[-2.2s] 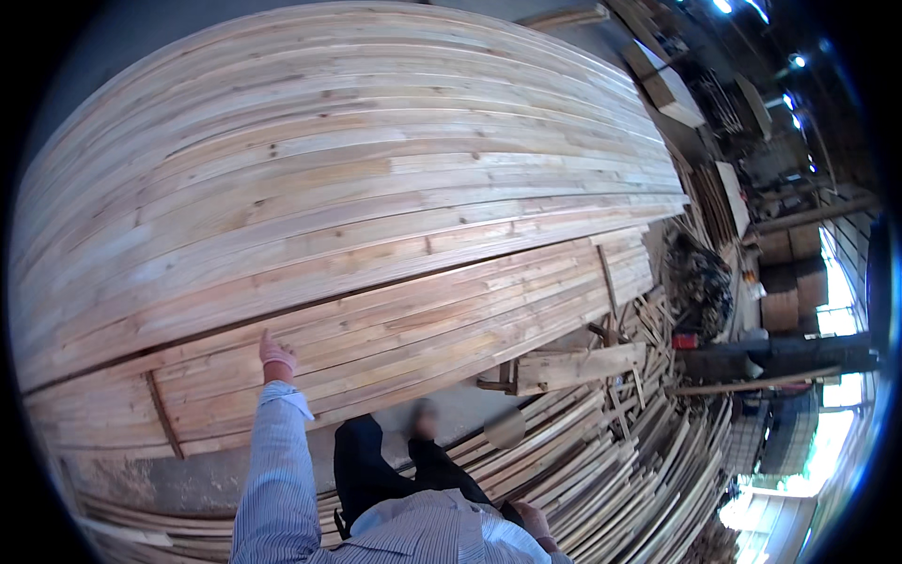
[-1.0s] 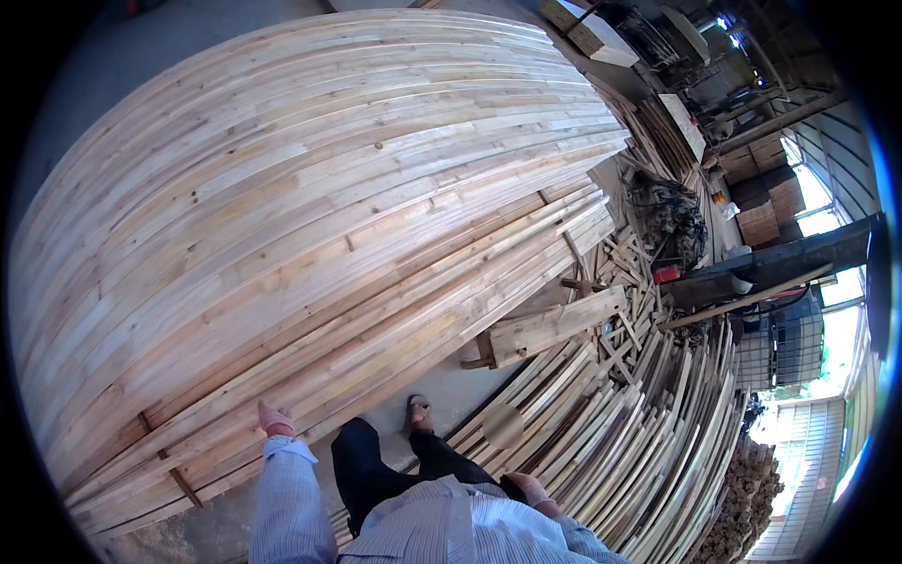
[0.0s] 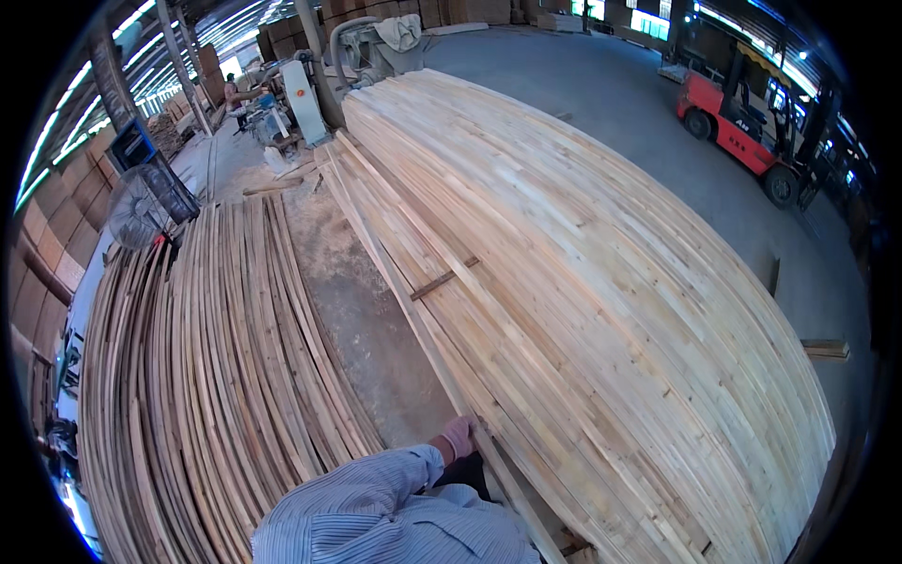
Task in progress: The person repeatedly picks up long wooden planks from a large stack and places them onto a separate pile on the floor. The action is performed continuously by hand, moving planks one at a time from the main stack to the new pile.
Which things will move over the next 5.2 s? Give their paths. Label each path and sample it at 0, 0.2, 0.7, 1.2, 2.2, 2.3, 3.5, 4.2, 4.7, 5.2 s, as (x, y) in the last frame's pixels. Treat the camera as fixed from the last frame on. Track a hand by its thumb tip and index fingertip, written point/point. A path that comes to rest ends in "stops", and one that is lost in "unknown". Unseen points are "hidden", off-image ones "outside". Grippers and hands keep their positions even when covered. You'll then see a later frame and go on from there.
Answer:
long pale wooden plank: (444, 374) (437, 365) (381, 320) (382, 316) (367, 289) (367, 280) (365, 290) (385, 205) (385, 205) hidden
long pale wooden plank: hidden hidden hidden hidden hidden hidden hidden (535, 377) (571, 437) (564, 456)
left hand: (478, 425)/(481, 420) (477, 428)/(480, 426) (414, 356)/(418, 359) (451, 419)/(456, 424) (432, 360)/(445, 367) (429, 348)/(441, 356) (422, 367)/(423, 369) (517, 377)/(518, 385) (536, 362)/(522, 375) (521, 360)/(513, 370)
right hand: outside outside outside (559, 549)/(559, 539) outside outside (539, 549)/(544, 542) outside outside (504, 547)/(498, 548)

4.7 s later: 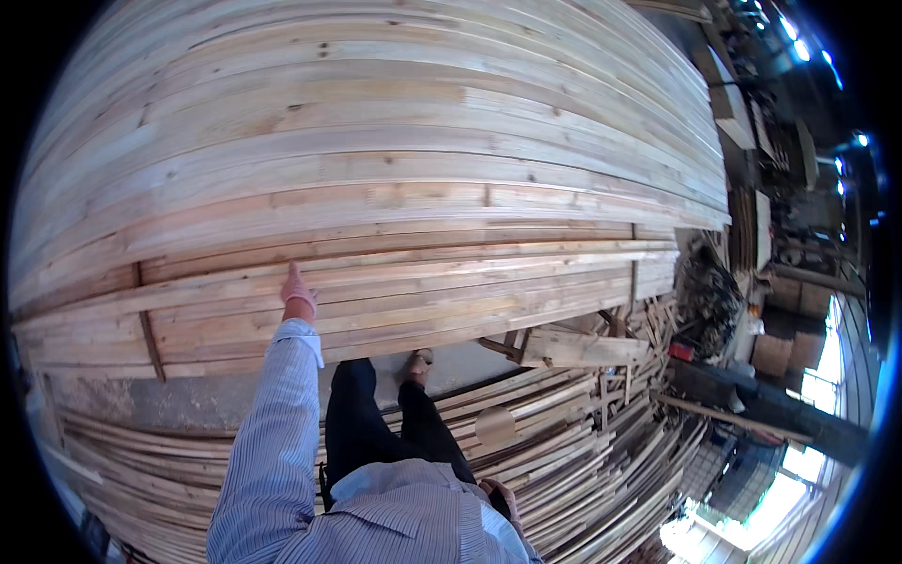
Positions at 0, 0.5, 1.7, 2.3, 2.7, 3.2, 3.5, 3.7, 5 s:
long pale wooden plank: (402, 272) (419, 298) (252, 423) (231, 442) (204, 457) (214, 493) (242, 536) (228, 516) outside
left hand: (286, 262)/(292, 277) (273, 290)/(281, 295) (354, 399)/(348, 390) (316, 399)/(317, 397) (282, 418)/(278, 416) (367, 414)/(365, 410) (369, 417)/(375, 401) (340, 430)/(355, 417) (371, 430)/(381, 415)
right hand: (482, 484)/(482, 481) (490, 464)/(485, 460) (601, 393)/(602, 382) (576, 372)/(574, 367) (571, 365)/(569, 358) (489, 377)/(479, 371) (472, 436)/(467, 418) (523, 426)/(514, 405) (439, 465)/(434, 435)

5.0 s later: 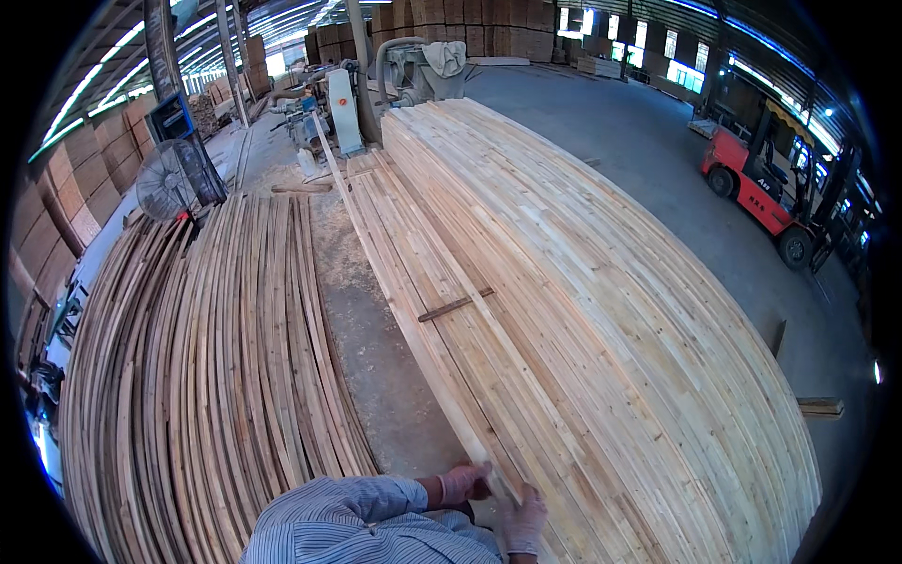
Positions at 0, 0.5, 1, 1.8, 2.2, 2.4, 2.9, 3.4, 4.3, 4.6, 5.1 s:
long pale wooden plank: (410, 336) (383, 296) (365, 249) (365, 249) hidden hidden hidden hidden hidden hidden hidden
long pale wooden plank: (521, 364) (521, 364) (521, 364) (521, 364) (564, 457) (580, 451) (547, 507) (574, 534) (449, 388) (403, 342) (409, 343)
left hand: (486, 465)/(493, 472) (428, 372)/(436, 378) (417, 445)/(430, 459) (517, 410)/(508, 417) (517, 410)/(513, 418) (533, 407)/(523, 415) (494, 424)/(496, 430) (470, 417)/(482, 416) (456, 417)/(471, 426) (416, 375)/(440, 387) (470, 491)/(485, 484)
right hand: (502, 504)/(523, 492) outside (629, 505)/(658, 492) (663, 442)/(689, 421) (666, 437)/(689, 418) (664, 444)/(689, 422) (659, 443)/(689, 435) outside outside outside outside/(550, 563)

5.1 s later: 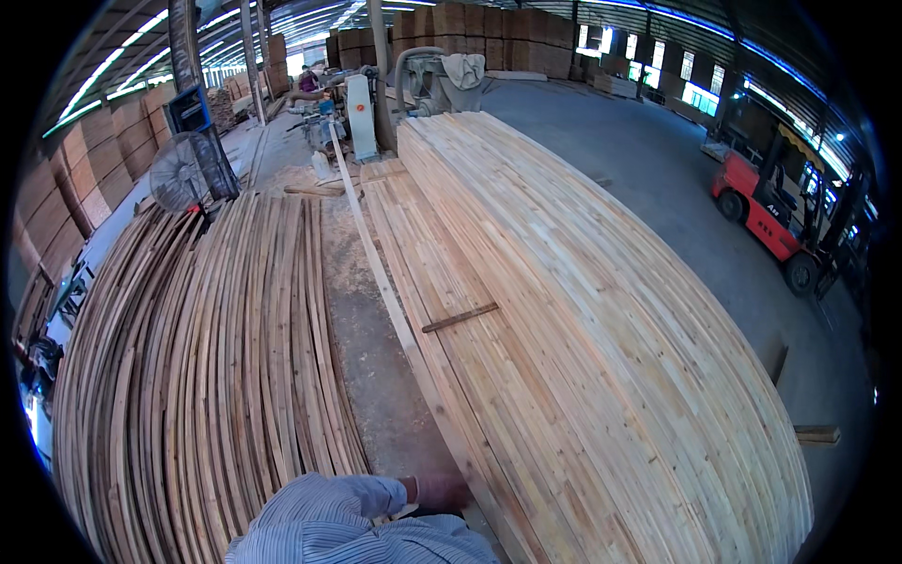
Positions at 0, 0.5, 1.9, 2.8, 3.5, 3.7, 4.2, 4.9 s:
long pale wooden plank: (413, 352) (411, 359) (402, 315) (388, 183) (388, 183) (388, 183) hidden hidden
long pale wooden plank: hidden hidden hidden (552, 417) (552, 417) (552, 417) (552, 417) (562, 481)
left hand: (462, 502)/(477, 496) (463, 469)/(467, 477) (456, 426)/(466, 430) (401, 460)/(401, 471) (487, 398)/(489, 408) (514, 385)/(521, 394) (535, 388)/(533, 385) (530, 393)/(524, 385)
right hand: outside outside (541, 545)/(549, 536) outside (611, 449)/(636, 437) (608, 446)/(637, 432) (600, 451)/(634, 440) (604, 441)/(634, 429)

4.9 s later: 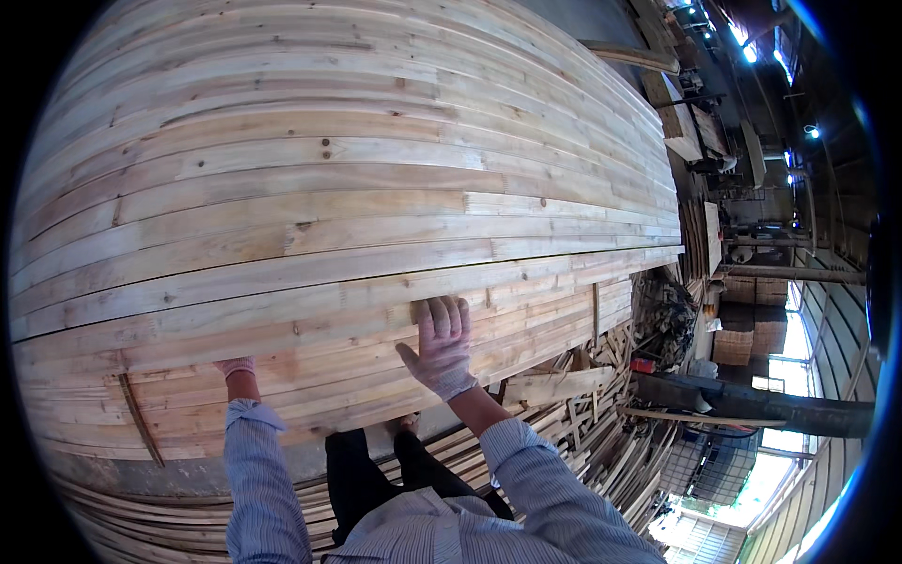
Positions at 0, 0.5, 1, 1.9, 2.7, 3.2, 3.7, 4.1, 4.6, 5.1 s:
long pale wooden plank: (381, 316) (384, 328) (365, 346) (205, 314) (223, 460) (195, 508) (245, 537) (283, 522) (337, 545) (257, 543)
left hand: (246, 333)/(232, 331) (250, 335)/(233, 329) (231, 376)/(249, 380) (228, 416)/(249, 432) (307, 510)/(321, 504) (273, 540)/(279, 529) (371, 504)/(370, 495) (405, 495)/(413, 487) (369, 541)/(384, 521) (345, 557)/(346, 538)
right hand: (402, 346)/(421, 299) (407, 347)/(423, 306) (414, 359)/(428, 322) (433, 332)/(435, 309) (547, 430)/(549, 409) (543, 448)/(541, 429) (521, 478)/(513, 460) (462, 496)/(458, 480) (546, 455)/(555, 434) (575, 439)/(578, 421)

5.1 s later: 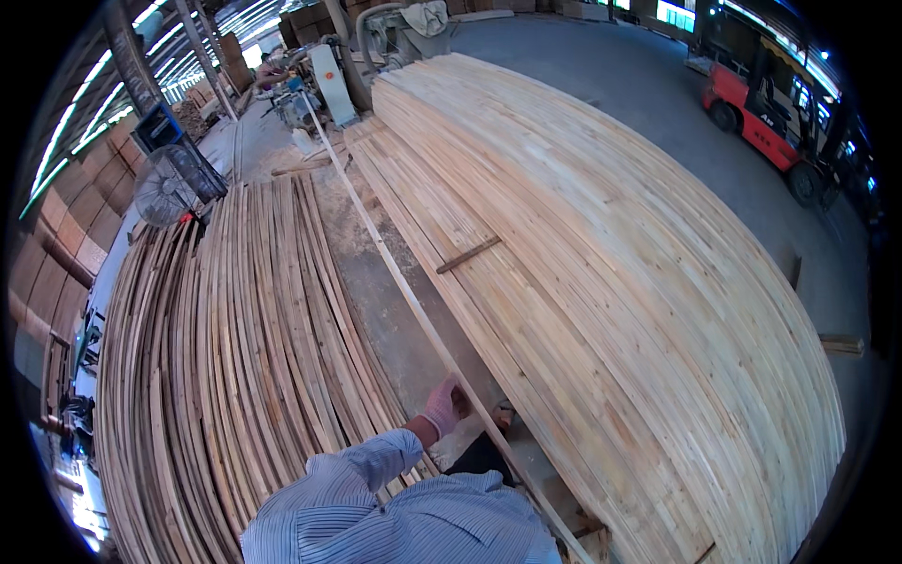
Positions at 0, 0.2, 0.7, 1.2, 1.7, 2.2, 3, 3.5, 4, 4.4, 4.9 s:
long pale wooden plank: (426, 324) (422, 326) (427, 305) (449, 293) (445, 287) (381, 203) (344, 117) (344, 117) (344, 117) (344, 117) hidden
long pale wooden plank: hidden hidden hidden hidden (612, 344) (612, 344) (610, 303) (551, 329) (491, 331) (471, 332) (423, 309)
left hand: (455, 376)/(469, 382) (480, 408)/(493, 416) (494, 392)/(505, 400) (519, 408)/(526, 419) (489, 376)/(494, 387) (436, 329)/(434, 341) (437, 391)/(433, 394) (506, 382)/(512, 385) (532, 385)/(537, 389) (521, 394)/(522, 399) (465, 351)/(471, 357)
right hand: outside outside/(613, 555) outside (599, 503)/(605, 515) (576, 464)/(595, 456) (659, 396)/(683, 385) (672, 385)/(683, 376) (620, 439)/(625, 441) (598, 551)/(609, 540) outside (582, 540)/(590, 536)

